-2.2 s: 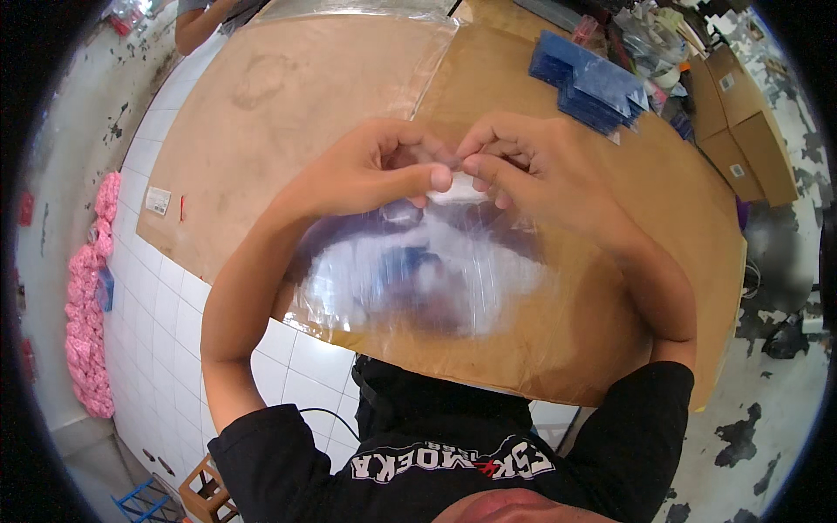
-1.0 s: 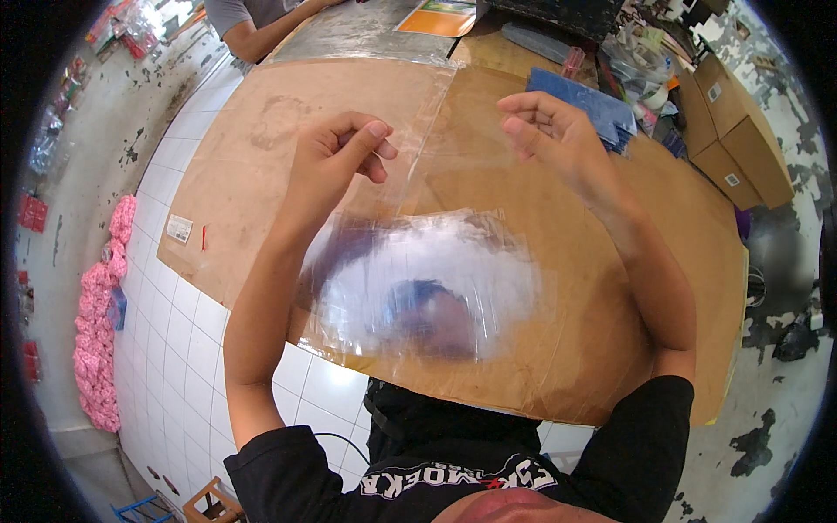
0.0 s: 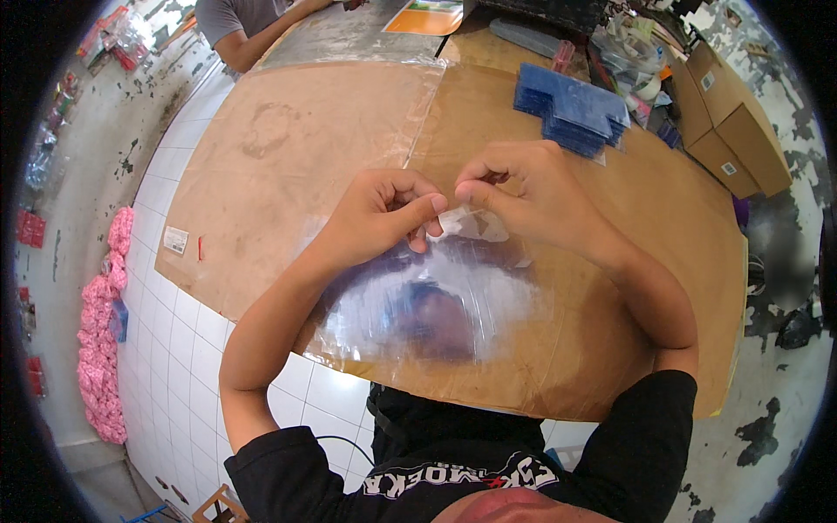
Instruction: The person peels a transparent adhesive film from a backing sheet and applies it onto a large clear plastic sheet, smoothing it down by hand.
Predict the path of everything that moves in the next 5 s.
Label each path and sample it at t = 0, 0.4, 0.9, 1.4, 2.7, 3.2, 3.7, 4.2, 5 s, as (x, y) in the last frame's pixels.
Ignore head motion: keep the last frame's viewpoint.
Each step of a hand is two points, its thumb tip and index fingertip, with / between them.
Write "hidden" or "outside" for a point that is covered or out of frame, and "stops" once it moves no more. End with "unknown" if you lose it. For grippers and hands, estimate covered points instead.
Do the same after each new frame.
clear plastic film strip: (460, 220) (461, 207) (456, 209) (433, 151) (404, 155) (414, 167) (418, 168) (435, 163) (442, 163)
left hand: (441, 201)/(440, 212) (433, 194)/(432, 206) (427, 190)/(430, 204) (353, 129)/(368, 141) (369, 136)/(368, 139) (381, 145)/(378, 145) (383, 147)/(380, 152) (385, 169)/(383, 171) (409, 165)/(405, 171)
right hand: (469, 190)/(470, 181) (480, 162)/(478, 161) (475, 170)/(462, 170) (500, 137)/(495, 141) unknown

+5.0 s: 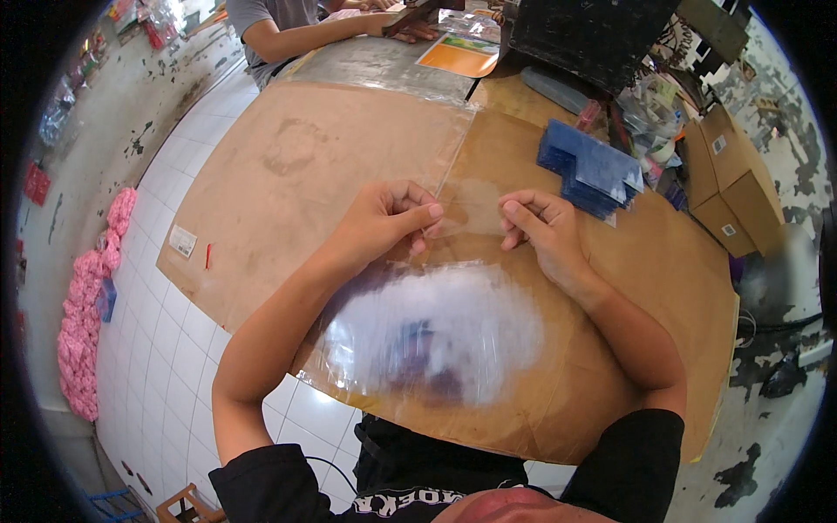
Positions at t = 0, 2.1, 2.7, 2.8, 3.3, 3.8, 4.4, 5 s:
clear plastic film strip: (468, 213) (464, 209) (389, 146) (353, 131) (307, 146) (310, 138) stops
left hand: (438, 212)/(433, 216) (418, 184)/(420, 193) (325, 122)/(334, 141) (292, 116)/(302, 131) (265, 146)/(267, 155) (264, 133)/(269, 145) (264, 141)/(267, 149) (261, 143)/(265, 150)
right hand: (510, 204)/(501, 206) (536, 186)/(512, 196) (449, 125)/(447, 145) (402, 103)/(405, 119) (349, 119)/(354, 129) (353, 107)/(359, 125) stops

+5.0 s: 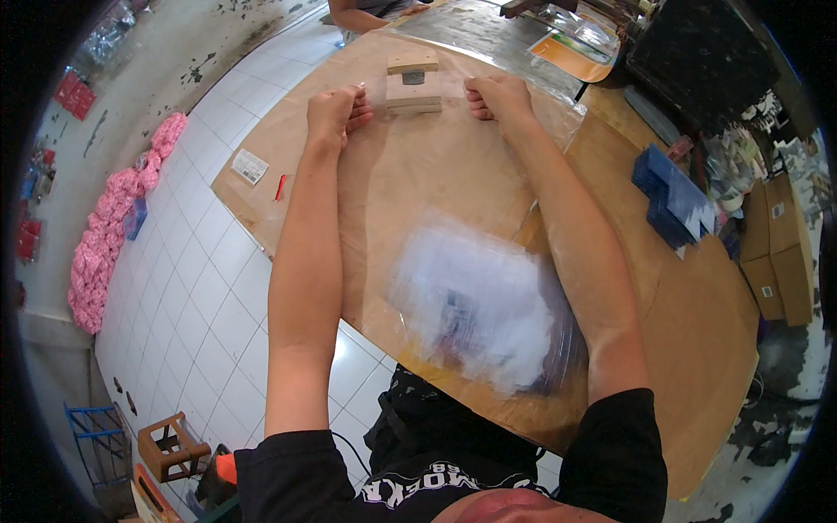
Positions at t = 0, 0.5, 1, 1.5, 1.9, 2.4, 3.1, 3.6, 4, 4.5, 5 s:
left hand: (362, 85)/(363, 93) (361, 86)/(362, 94) (358, 80)/(359, 91) (355, 79)/(358, 92) (359, 83)/(359, 93) (359, 84)/(359, 93) (357, 87)/(359, 95) (355, 84)/(359, 95) (356, 84)/(359, 94) (355, 83)/(359, 94) (345, 83)/(350, 90)
right hand: (467, 81)/(471, 91) (468, 83)/(472, 92) (469, 79)/(471, 90) (471, 79)/(473, 89) (470, 80)/(473, 90) (469, 82)/(473, 91) (470, 83)/(473, 93) (471, 80)/(472, 90) (471, 82)/(473, 91) (472, 82)/(474, 91) (493, 65)/(492, 72)

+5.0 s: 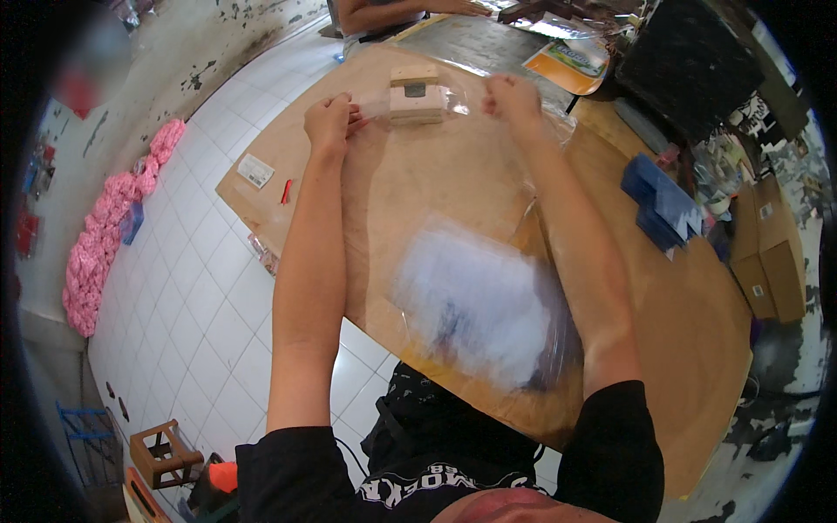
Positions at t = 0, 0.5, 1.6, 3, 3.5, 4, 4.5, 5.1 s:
clear plastic film strip: hidden hidden hidden (547, 324) (577, 280) (562, 227) (568, 213) (569, 217)
left hand: (348, 93)/(353, 101) (379, 69)/(373, 69) (530, 254)/(524, 244) (510, 327)/(505, 313) (556, 283)/(552, 274) (542, 185)/(539, 191) (531, 183)/(529, 187) (532, 184)/(531, 193)
right hand: (488, 79)/(487, 86) (522, 186)/(523, 159) (544, 338)/(549, 294) (582, 333)/(582, 325) (605, 265)/(605, 263) (595, 250)/(589, 249) (613, 220)/(602, 218) (646, 212)/(646, 202)

